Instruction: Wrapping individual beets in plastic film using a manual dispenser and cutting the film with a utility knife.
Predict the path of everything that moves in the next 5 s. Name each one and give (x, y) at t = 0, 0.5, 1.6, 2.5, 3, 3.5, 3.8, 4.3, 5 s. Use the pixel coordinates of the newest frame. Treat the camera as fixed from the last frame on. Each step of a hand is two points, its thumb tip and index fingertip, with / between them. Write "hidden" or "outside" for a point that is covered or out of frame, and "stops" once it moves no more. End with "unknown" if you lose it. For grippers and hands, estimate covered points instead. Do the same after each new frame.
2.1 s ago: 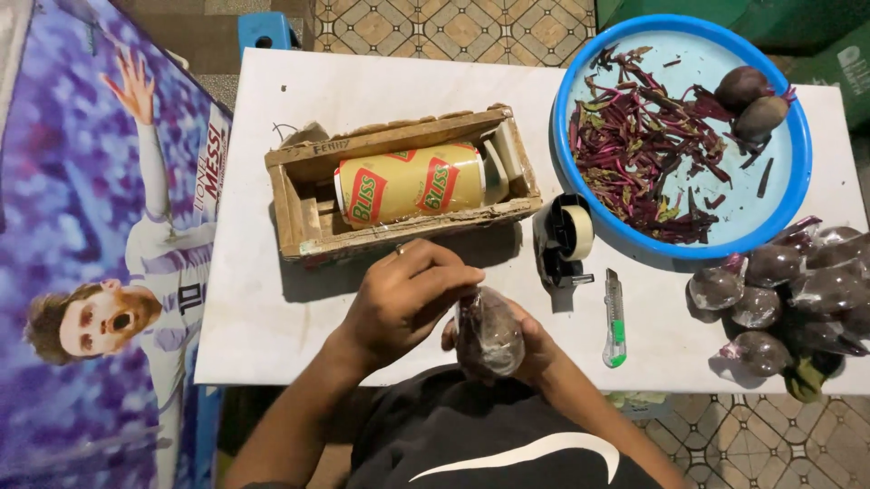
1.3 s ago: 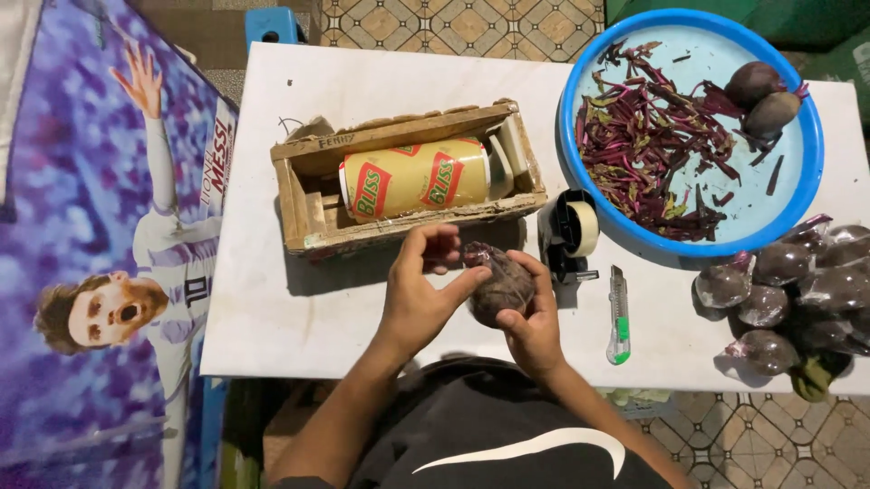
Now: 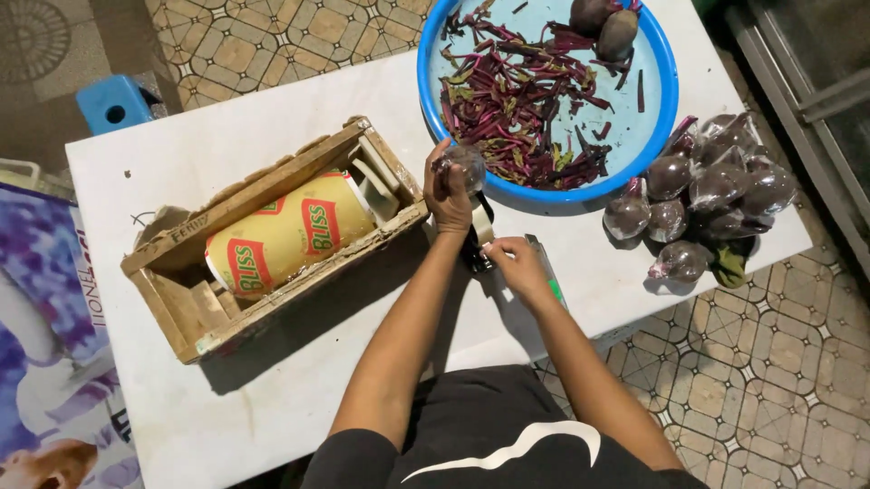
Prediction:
film-wrapped beet: (461, 171) (461, 172) (460, 166) (422, 249) (429, 261) (428, 300) (419, 331) (398, 322) (440, 306)
left hand: (456, 166)/(448, 140) (457, 171)/(446, 142) (441, 156)/(456, 140) (451, 253)/(435, 223) (460, 282)/(431, 230) (450, 352)/(435, 273) (430, 382)/(432, 297) (421, 357)/(404, 289) (409, 282)/(428, 261)
right hand: (486, 245)/(488, 249) (496, 257)/(494, 261) (495, 273)/(491, 280) (446, 263)/(421, 234) (444, 260)/(437, 220) (414, 304)/(436, 265) (417, 304)/(433, 308) (417, 282)/(415, 304) (455, 339)/(452, 271)

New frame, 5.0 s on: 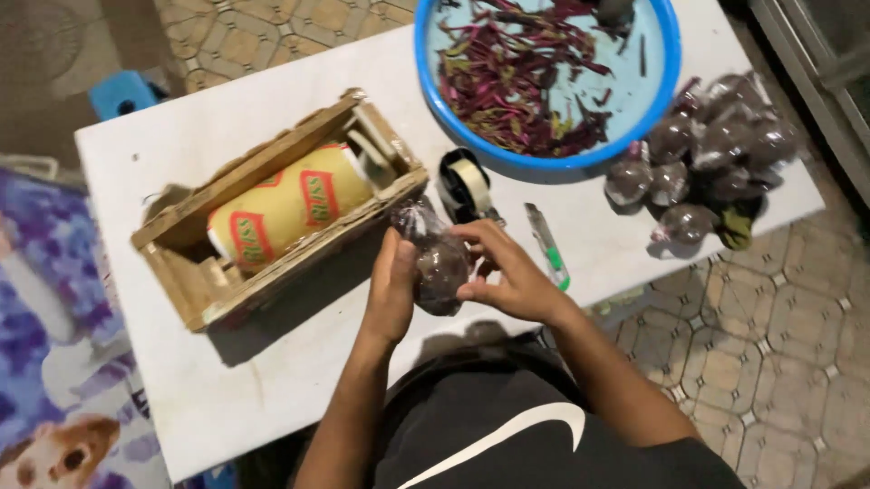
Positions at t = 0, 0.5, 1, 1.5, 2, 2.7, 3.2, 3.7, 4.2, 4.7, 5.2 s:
film-wrapped beet: (438, 265) (589, 233) (723, 152) (758, 44) (699, 61) (693, 49) stops
brownish beet with purple stem stubs: (614, 9) (614, 9) (614, 9) (614, 9) (614, 9) outside (674, 83) (485, 243) (361, 308) (339, 318) (289, 328)
left hand: (405, 237)/(425, 221) (627, 237)/(588, 194) (752, 165)/(717, 120) (759, 50)/(745, 30) (708, 68)/(696, 57) (632, 25)/outside (616, 104)/(623, 103) (467, 259)/(456, 248) (351, 291)/(362, 303) (346, 296)/(348, 315) (344, 219)/(329, 196)
right hand: (453, 294)/(449, 231) (583, 259)/(592, 218) (718, 176)/(751, 131) (785, 64)/(784, 8) (727, 65)/(706, 38) (722, 41)/(705, 20) (689, 101)/(654, 50) (487, 268)/(464, 222) (377, 267)/(374, 250) (359, 201)/(356, 195) (348, 191)/(352, 186)

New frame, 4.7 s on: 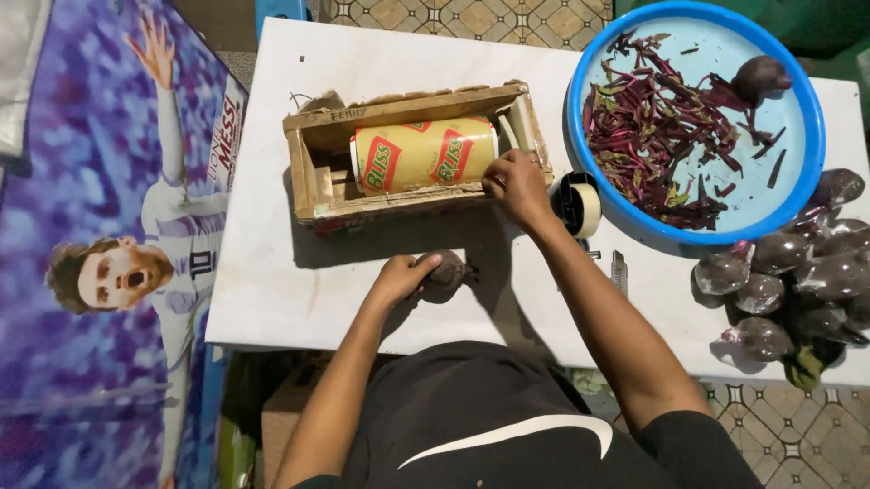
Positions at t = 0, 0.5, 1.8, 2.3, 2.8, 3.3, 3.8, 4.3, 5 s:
brownish beet with purple stem stubs: (443, 272) (433, 253) (433, 253) (433, 253) (433, 253) (435, 266) (439, 241) (432, 173) (426, 173)
left hand: (438, 259)/(426, 278) (475, 192)/(473, 166) (418, 131)/(421, 152) (438, 119)/(439, 141) (473, 157)/(479, 115) (491, 130)/(494, 134) (484, 115)/(485, 120) (482, 101)/(482, 104) (481, 95)/(482, 97)
right hand: (485, 184)/(486, 178) (488, 170)/(493, 167) (527, 124)/(518, 120) (456, 149)/(444, 127) (488, 114)/(485, 112) (455, 291)/(448, 248) (438, 272)/(443, 223) (439, 176)/(442, 169) (443, 167)/(441, 181)

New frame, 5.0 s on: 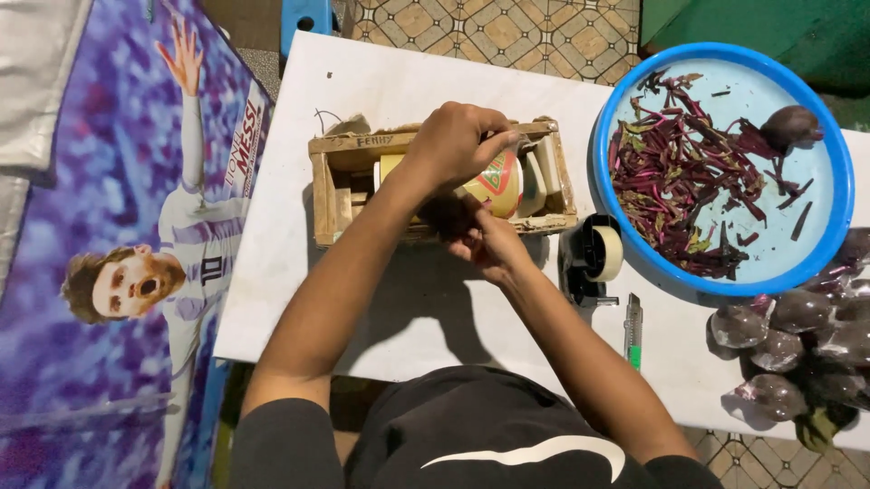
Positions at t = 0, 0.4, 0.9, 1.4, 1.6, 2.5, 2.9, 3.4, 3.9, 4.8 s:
brownish beet with purple stem stubs: (449, 215) (450, 213) (452, 210) (451, 209) (449, 214) (455, 213) (458, 223) (451, 217) (454, 223) (459, 246)
left hand: (512, 141)/(512, 142) (509, 206)/(506, 201) (498, 259)/(497, 256) (453, 286)/(456, 277) (420, 240)/(409, 233) (424, 245)/(434, 238) (443, 208)/(448, 225) (467, 220)/(449, 217) (475, 250)/(444, 200) (429, 243)/(450, 257)
right hand: (463, 201)/(460, 214) (482, 193)/(468, 199) (496, 177)/(460, 198) (470, 198)/(470, 210) (470, 199)/(468, 208) (481, 204)/(476, 204) (471, 225)/(473, 207) (519, 248)/(504, 243) (486, 222)/(480, 236) (457, 262)/(466, 226)

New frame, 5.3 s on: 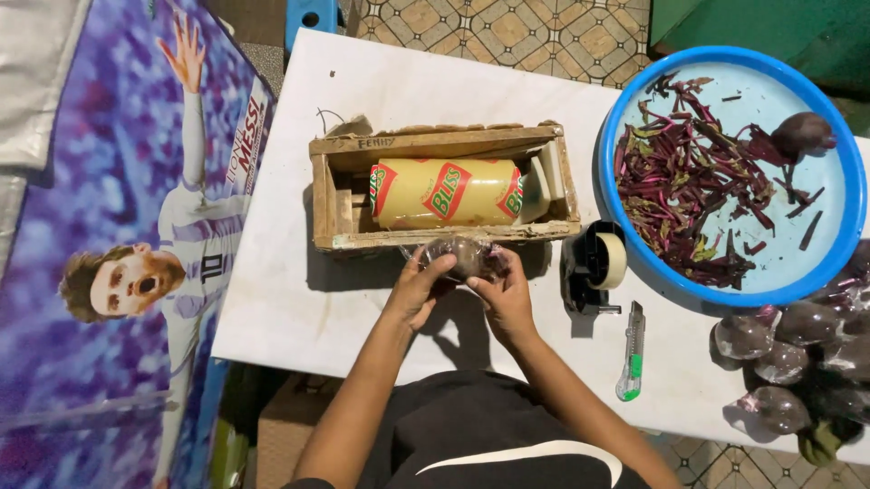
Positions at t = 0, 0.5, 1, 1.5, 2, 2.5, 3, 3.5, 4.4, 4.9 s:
brownish beet with purple stem stubs: (458, 258) (454, 262) (465, 269) (458, 272) (455, 270) (463, 272) (455, 267) (453, 270) (477, 284) (506, 298)
green and silver utility knife: (632, 352) (632, 352) (632, 352) (640, 351) (690, 353) (603, 279) (435, 244) (545, 238) (641, 344) (654, 373)
left hand: (456, 257)/(446, 242) (470, 281)/(449, 250) (450, 246)/(456, 261) (447, 249)/(449, 260) (448, 248)/(446, 258) (454, 253)/(453, 262) (449, 247)/(449, 253) (447, 253)/(446, 264) (465, 278)/(474, 271) (482, 293)/(501, 288)
right hand: (467, 278)/(489, 252) (465, 260)/(477, 258) (473, 285)/(490, 262) (621, 372)/(651, 366) (644, 364)/(656, 355) (612, 305)/(617, 292) (458, 238)/(444, 228) (589, 242)/(573, 225) (631, 359)/(643, 370) (502, 353)/(530, 275)

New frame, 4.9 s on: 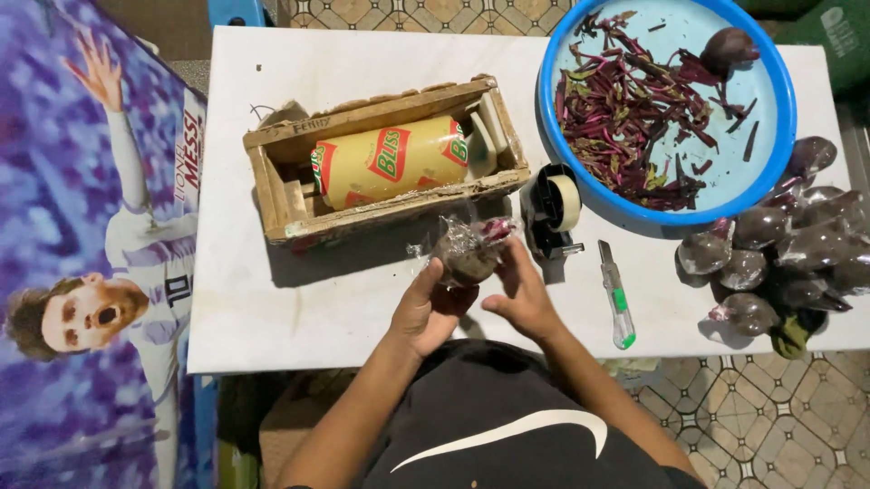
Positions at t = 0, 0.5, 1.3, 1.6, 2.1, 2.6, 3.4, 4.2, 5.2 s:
brownish beet with purple stem stubs: (466, 254) (466, 272) (459, 282) (462, 290) (465, 301) (464, 293) (460, 303) (462, 306) (471, 315)
left hand: (441, 253)/(461, 247) (449, 267)/(428, 253) (459, 245)/(462, 242) (434, 218)/(440, 218) (446, 285)/(453, 271) (454, 259)/(448, 261) (451, 312)/(455, 249) (428, 237)/(424, 242) (443, 267)/(440, 272)
right hand: (470, 307)/(486, 229) (444, 299)/(464, 235) (439, 305)/(456, 257) (444, 316)/(459, 268) (449, 326)/(461, 285) (448, 316)/(462, 275) (443, 334)/(454, 289) (446, 333)/(456, 283) (459, 339)/(462, 292)

